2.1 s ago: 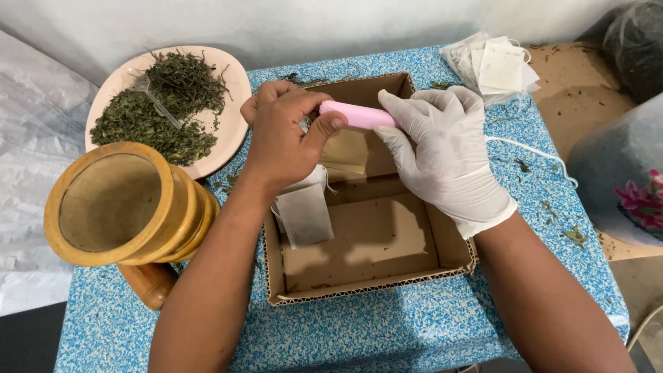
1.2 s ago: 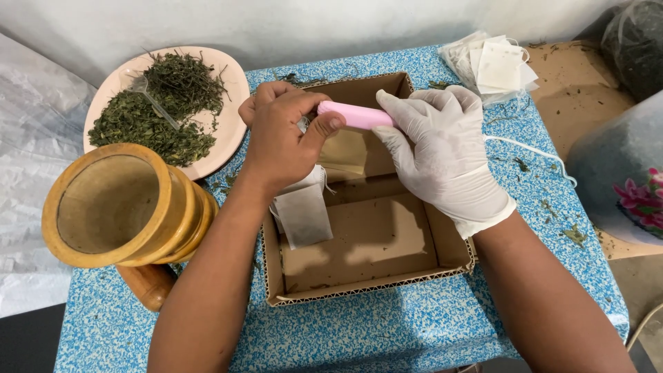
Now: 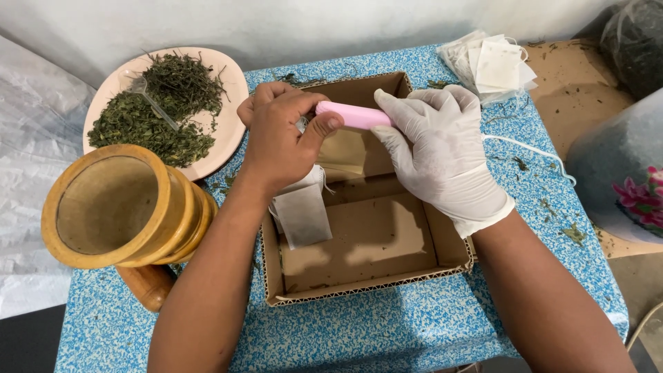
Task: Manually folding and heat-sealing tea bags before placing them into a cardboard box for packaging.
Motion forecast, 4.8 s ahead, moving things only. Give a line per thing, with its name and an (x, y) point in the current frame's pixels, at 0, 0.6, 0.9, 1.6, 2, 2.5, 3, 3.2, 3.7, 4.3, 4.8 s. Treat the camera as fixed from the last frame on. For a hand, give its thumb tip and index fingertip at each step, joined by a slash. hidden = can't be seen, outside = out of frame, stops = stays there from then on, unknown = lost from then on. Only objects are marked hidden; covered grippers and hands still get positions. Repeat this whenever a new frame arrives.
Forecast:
left hand: (340, 117)/(337, 110) (340, 118)/(337, 110) (340, 118)/(337, 110) (341, 117)/(338, 110) (340, 118)/(336, 106) (340, 118)/(337, 109) (341, 119)/(336, 107) (340, 118)/(334, 109) (339, 115)/(331, 120) stops

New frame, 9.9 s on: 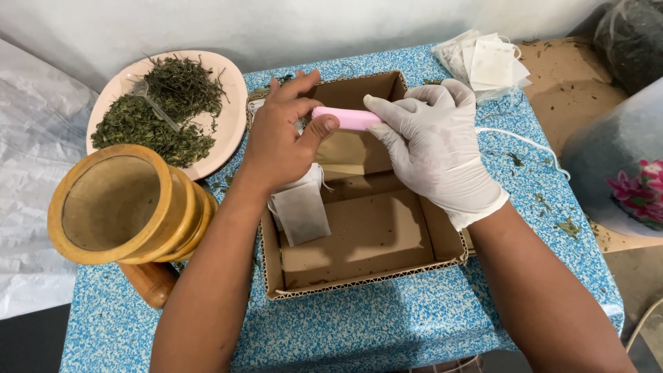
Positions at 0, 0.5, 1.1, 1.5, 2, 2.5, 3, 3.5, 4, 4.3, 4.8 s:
pink heat-sealing iron: (352, 119) (352, 119) (351, 119) (351, 119) (352, 119) (352, 119) (352, 119) (351, 119) (389, 114) (407, 117) (409, 116)
brown paper pouch: (344, 150) (344, 150) (343, 150) (343, 150) (344, 150) (344, 150) (344, 149) (343, 150) (362, 151) (378, 155) (389, 151)
left hand: (336, 118)/(332, 118) (337, 118)/(332, 118) (337, 118)/(333, 119) (337, 118)/(332, 118) (337, 118)/(331, 120) (337, 118)/(332, 118) (336, 118)/(332, 118) (337, 117)/(331, 119) (364, 100)/(359, 112) (392, 109)/(378, 83) (400, 179)/(361, 95)
right hand: (371, 125)/(367, 100) (374, 124)/(367, 100) (371, 124)/(367, 101) (371, 125)/(368, 100) (374, 124)/(367, 101) (371, 124)/(367, 101) (372, 125)/(367, 100) (373, 123)/(368, 101) (396, 134)/(394, 136) (411, 136)/(417, 141) (413, 141)/(415, 132)

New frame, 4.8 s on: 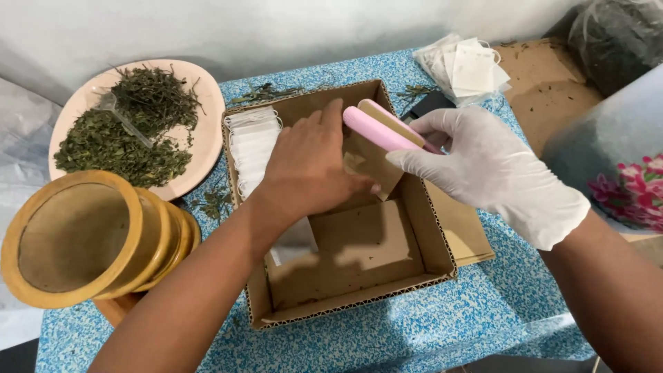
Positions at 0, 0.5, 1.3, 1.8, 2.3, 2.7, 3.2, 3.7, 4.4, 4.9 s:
pink heat-sealing iron: (391, 131) (426, 97) (391, 148) (406, 158) (545, 162) (545, 177) (542, 181) (531, 183) stops
brown paper pouch: (372, 163) (383, 152) (381, 160) (381, 160) (381, 160) (381, 160) (381, 160) (381, 160) (420, 134) (376, 130)
left hand: (384, 192)/(340, 105) (384, 192)/(346, 111) (352, 151)/(347, 92) (361, 168)/(359, 118) (496, 155)/(511, 123) (516, 160)/(525, 149) (509, 184)/(524, 155) (429, 162)/(438, 71) (403, 172)/(400, 88) (340, 129)/(352, 122)
right hand: (395, 156)/(397, 144) (426, 129)/(429, 110) (402, 177)/(382, 125) (406, 184)/(399, 126) (518, 188)/(546, 151) (519, 201)/(551, 170) (511, 200)/(545, 172) (490, 171)/(512, 134) (449, 127)/(449, 80) (410, 117)/(404, 60)

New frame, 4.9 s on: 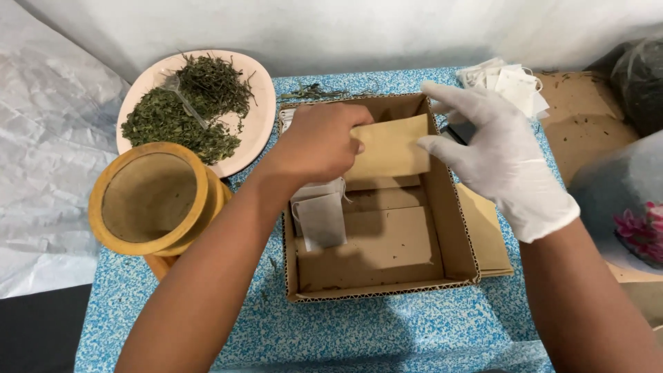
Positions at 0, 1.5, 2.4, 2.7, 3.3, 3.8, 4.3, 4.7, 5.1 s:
brown paper pouch: (391, 148) (361, 137) (356, 129) (363, 128) stops
white tea bag: (322, 222) (322, 222) (322, 222) (322, 222) (304, 241) (319, 224) (383, 196) (384, 199) (378, 182)
left hand: (356, 142)/(368, 137) (316, 125)/(334, 126) (322, 116)/(322, 123) (296, 151)/(303, 158) (270, 207)/(280, 209) (307, 203)/(307, 213) (361, 183)/(360, 182) (363, 188)/(366, 185) (360, 172)/(361, 165)
right hand: (424, 140)/(425, 86) (379, 122)/(381, 124) (377, 120)/(374, 111) (333, 170)/(323, 160) (337, 223)/(329, 225) (344, 218)/(340, 199) (393, 188)/(377, 161) (396, 188)/(380, 155) (396, 173)/(383, 143)

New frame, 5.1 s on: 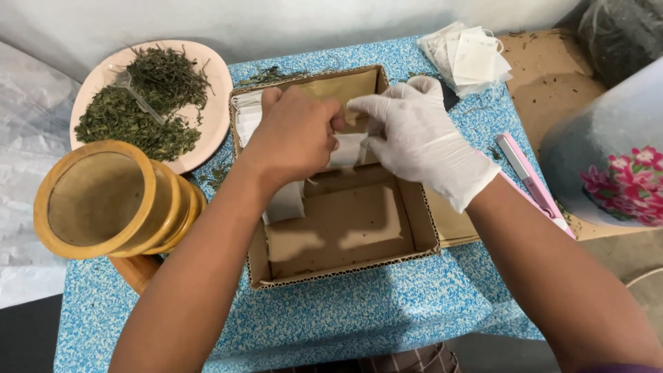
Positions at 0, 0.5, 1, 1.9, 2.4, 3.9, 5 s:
pink heat-sealing iron: (529, 184) (529, 184) (529, 184) (529, 184) (529, 184) (394, 110) (367, 85)
white tea bag: (347, 150) (334, 121) (339, 126) (345, 140) (357, 143) (357, 143) (354, 138)
left hand: (334, 143)/(335, 135) (312, 111)/(311, 104) (321, 117)/(314, 116) (321, 124)/(310, 132) (384, 115)/(362, 100) (355, 146)/(335, 106) (339, 117)/(335, 116)
right hand: (372, 141)/(355, 111) (360, 112)/(345, 80) (352, 115)/(336, 89) (362, 130)/(348, 102) (393, 118)/(395, 83) (400, 140)/(400, 89) (368, 111)/(381, 65)

